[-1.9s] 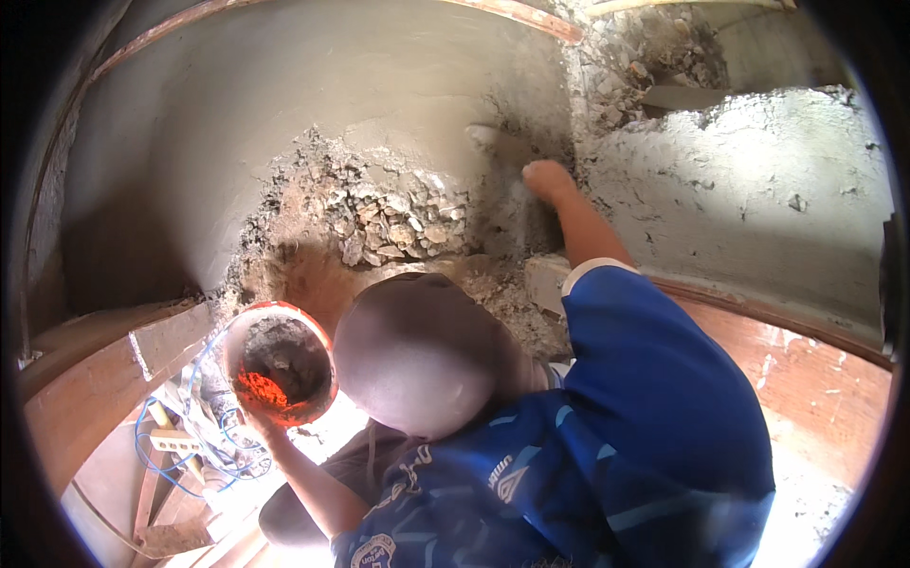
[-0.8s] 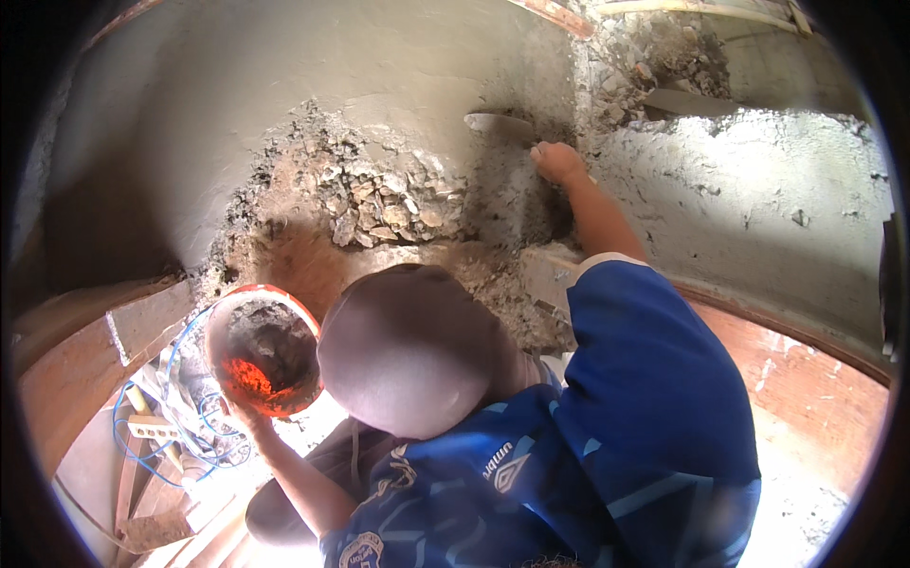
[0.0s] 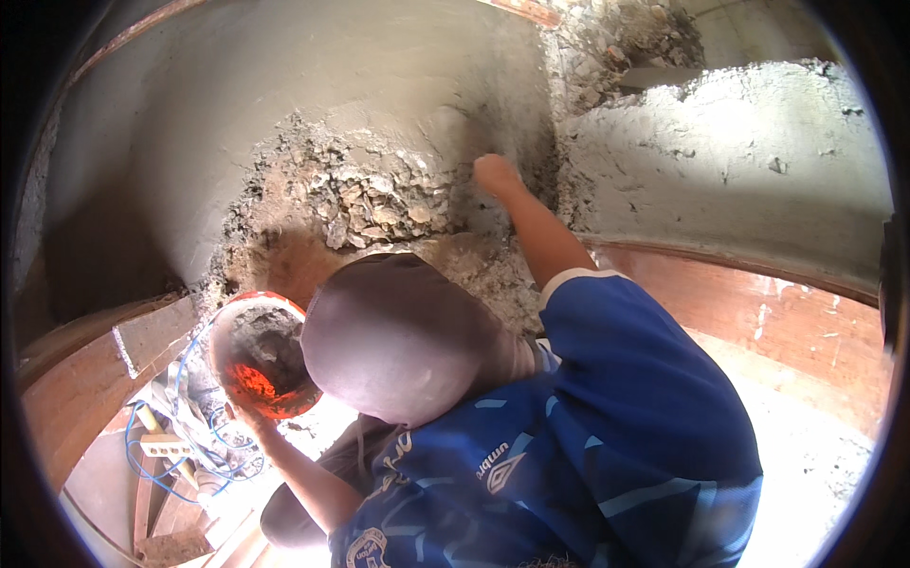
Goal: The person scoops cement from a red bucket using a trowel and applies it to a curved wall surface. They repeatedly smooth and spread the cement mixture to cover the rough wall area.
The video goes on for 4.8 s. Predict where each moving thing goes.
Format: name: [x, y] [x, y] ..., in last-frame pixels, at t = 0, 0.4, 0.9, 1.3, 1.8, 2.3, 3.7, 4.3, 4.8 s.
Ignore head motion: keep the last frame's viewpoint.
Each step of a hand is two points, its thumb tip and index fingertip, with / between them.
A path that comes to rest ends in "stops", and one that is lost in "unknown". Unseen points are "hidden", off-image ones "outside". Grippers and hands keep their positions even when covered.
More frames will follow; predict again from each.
metal trowel with wooden handle: [462, 139] [475, 123] [475, 100] [502, 74] [498, 69] [513, 136] [484, 147] [421, 139] [425, 111]
right hand: [483, 172]/[490, 176] [480, 163]/[480, 171] [481, 127]/[482, 136] [499, 96]/[498, 103] [506, 93]/[503, 102] [510, 163]/[514, 173] [488, 178]/[485, 190] [438, 175]/[440, 178] [443, 139]/[446, 146]

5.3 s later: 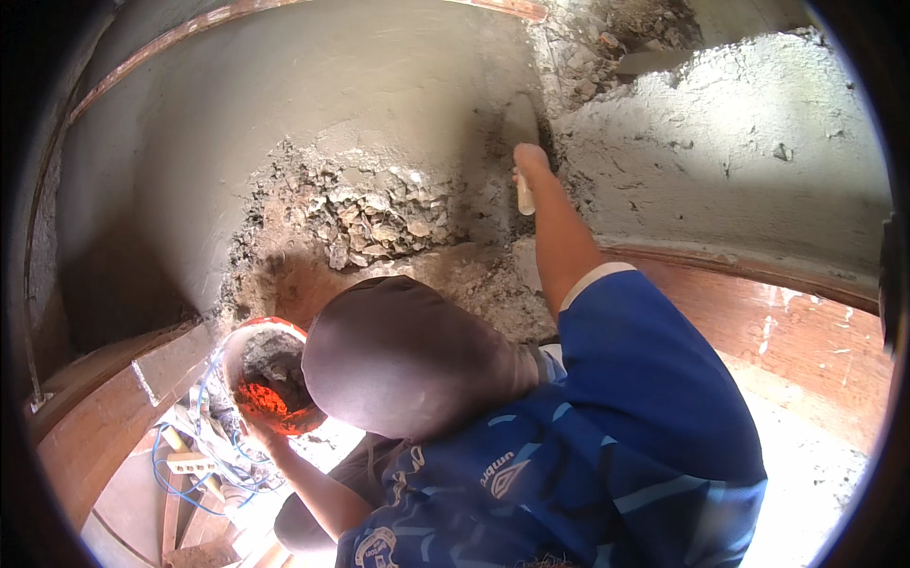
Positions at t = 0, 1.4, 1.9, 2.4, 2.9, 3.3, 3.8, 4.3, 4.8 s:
metal trowel with wooden handle: [522, 125] [454, 98] [483, 110] [416, 107] [494, 74] [375, 115] [435, 106] [425, 134] [465, 132]
right hand: [520, 149]/[516, 155] [470, 128]/[476, 128] [505, 130]/[510, 135] [436, 126]/[449, 129] [498, 86]/[501, 90] [383, 120]/[397, 134] [452, 135]/[458, 137] [438, 166]/[444, 169] [480, 170]/[485, 170]

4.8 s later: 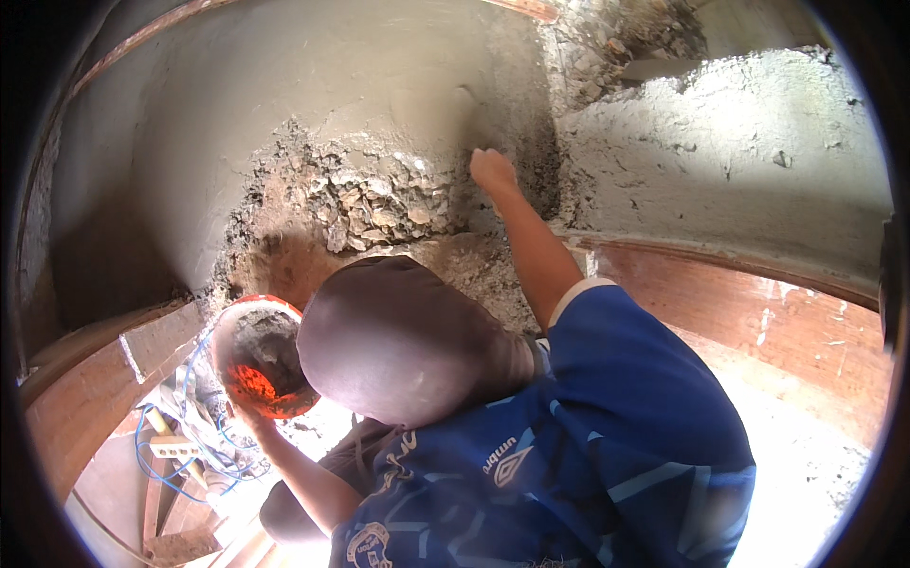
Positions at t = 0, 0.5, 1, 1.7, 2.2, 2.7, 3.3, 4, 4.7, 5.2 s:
red plastic bucket: [263, 356] [265, 357] [271, 358] [272, 360] [278, 358] [271, 356] [273, 354] [279, 324] [280, 315] [275, 316]
metal trowel with wooden handle: [465, 122] [460, 105] [455, 100] [346, 116] [391, 79] [290, 109] [503, 53] [258, 265] [301, 290] [316, 315]
left hand: [224, 383]/[230, 372] [225, 382]/[230, 370] [225, 385]/[232, 374] [223, 387]/[232, 383] [228, 388]/[236, 383] [222, 383]/[235, 387] [223, 382]/[234, 382] [222, 328]/[239, 346] [225, 314]/[248, 328] [221, 332]/[241, 336]
right hand: [479, 161]/[483, 161] [463, 142]/[470, 147] [469, 119]/[476, 125] [354, 121]/[368, 132] [403, 95]/[412, 99] [309, 110]/[329, 123] [502, 82]/[508, 87] [295, 249]/[303, 235] [325, 289]/[332, 280] [341, 322]/[349, 311]

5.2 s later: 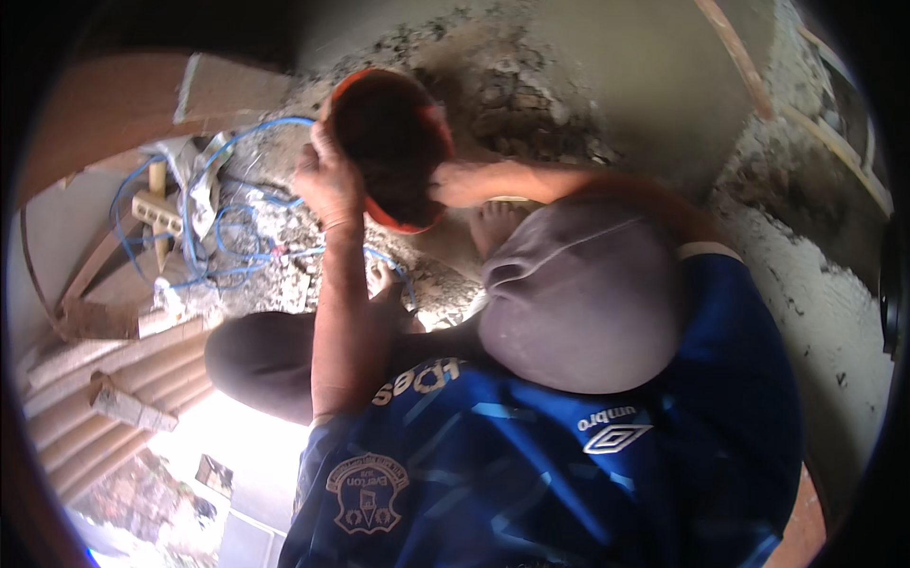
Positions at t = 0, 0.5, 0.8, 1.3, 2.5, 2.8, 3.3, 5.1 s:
red plastic bucket: [390, 149] [383, 141] [351, 155] [344, 163] [360, 150] [355, 150] [352, 151] [380, 237]
metal trowel with wooden handle: [412, 176] [411, 171] [462, 125] [570, 72] [541, 37] [582, 64] [504, 40] [442, 74]
left hand: [319, 124]/[332, 143] [304, 117]/[320, 133] [286, 163]/[270, 166] [270, 176]/[271, 183] [278, 139]/[288, 157] [276, 142]/[288, 159] [281, 137]/[290, 155] [315, 204]/[331, 213]
right hand: [434, 200]/[446, 196] [478, 208]/[468, 200] [519, 165]/[516, 167] [578, 102]/[591, 99] [553, 57]/[557, 62] [584, 90]/[576, 97] [499, 72]/[504, 84] [485, 99]/[492, 103]

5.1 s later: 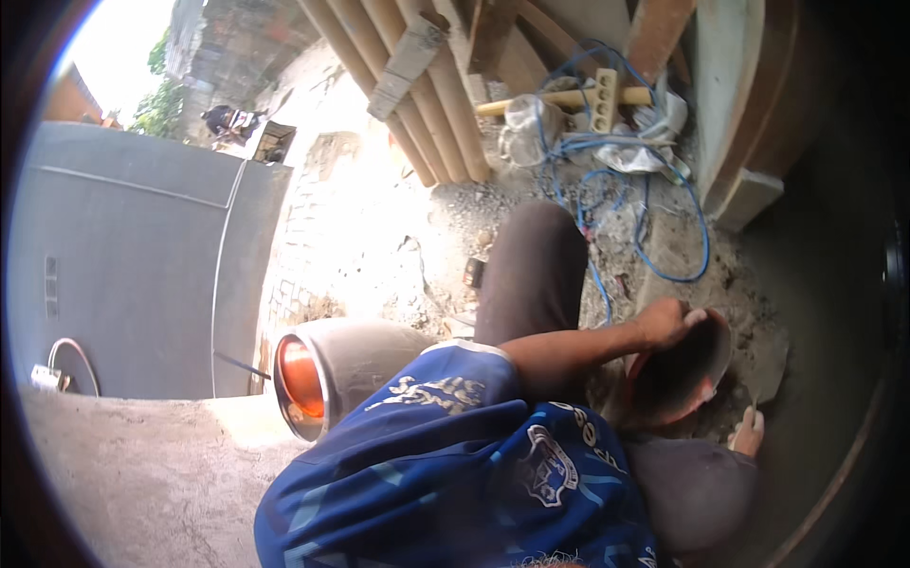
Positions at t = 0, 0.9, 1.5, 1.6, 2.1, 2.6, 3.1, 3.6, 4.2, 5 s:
red plastic bucket: [675, 369] [658, 329] [661, 325] [659, 323] [669, 332] [668, 328] [669, 331] [671, 324] [671, 318] [695, 357]
metal trowel with wooden handle: [765, 372] [771, 408] [799, 427] [800, 434] [786, 466] [790, 387] [766, 487] [748, 480] [765, 489] [779, 421]
left hand: [703, 316]/[685, 320] [673, 275]/[660, 266] [675, 273]/[661, 270] [668, 272]/[663, 263] [685, 273]/[664, 284] [687, 273]/[662, 285] [689, 273]/[665, 287] [687, 269]/[663, 280] [687, 267]/[668, 278] [717, 301]/[696, 306]
right hand: [751, 409]/[746, 413] [763, 421]/[753, 422] [780, 451]/[777, 451] [783, 445]/[779, 444] [772, 473]/[765, 469] [780, 408]/[771, 412] [746, 488]/[744, 487] [718, 476]/[715, 475] [736, 485]/[736, 490] [758, 435]/[753, 434]

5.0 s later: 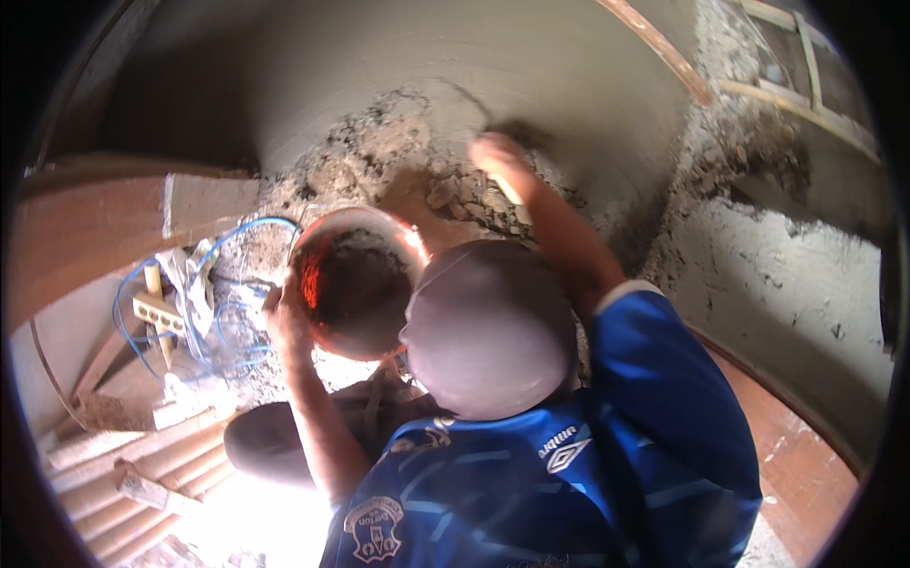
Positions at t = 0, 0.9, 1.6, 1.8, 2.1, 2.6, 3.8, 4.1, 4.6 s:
red plastic bucket: [355, 283] [321, 252] [332, 242] [342, 261] [364, 277] [358, 283] [317, 274] [318, 277] [322, 268]
metal trowel with wooden handle: [458, 118] [345, 220] [364, 248] [370, 217] [380, 241] [386, 274] [391, 262] [519, 188] [523, 178]
left hand: [288, 271]/[301, 289] [261, 237]/[273, 259] [278, 219]/[279, 251] [293, 247]/[293, 272] [324, 254]/[322, 278] [304, 276]/[317, 306] [270, 305]/[247, 296] [268, 308]/[251, 306] [254, 291]/[269, 304]
right hand: [473, 149]/[473, 152] [388, 209]/[384, 200] [388, 269]/[398, 251] [409, 232]/[419, 226] [418, 250]/[416, 243] [432, 275]/[434, 270] [448, 308]/[452, 288] [535, 244]/[547, 240] [527, 221]/[535, 221]

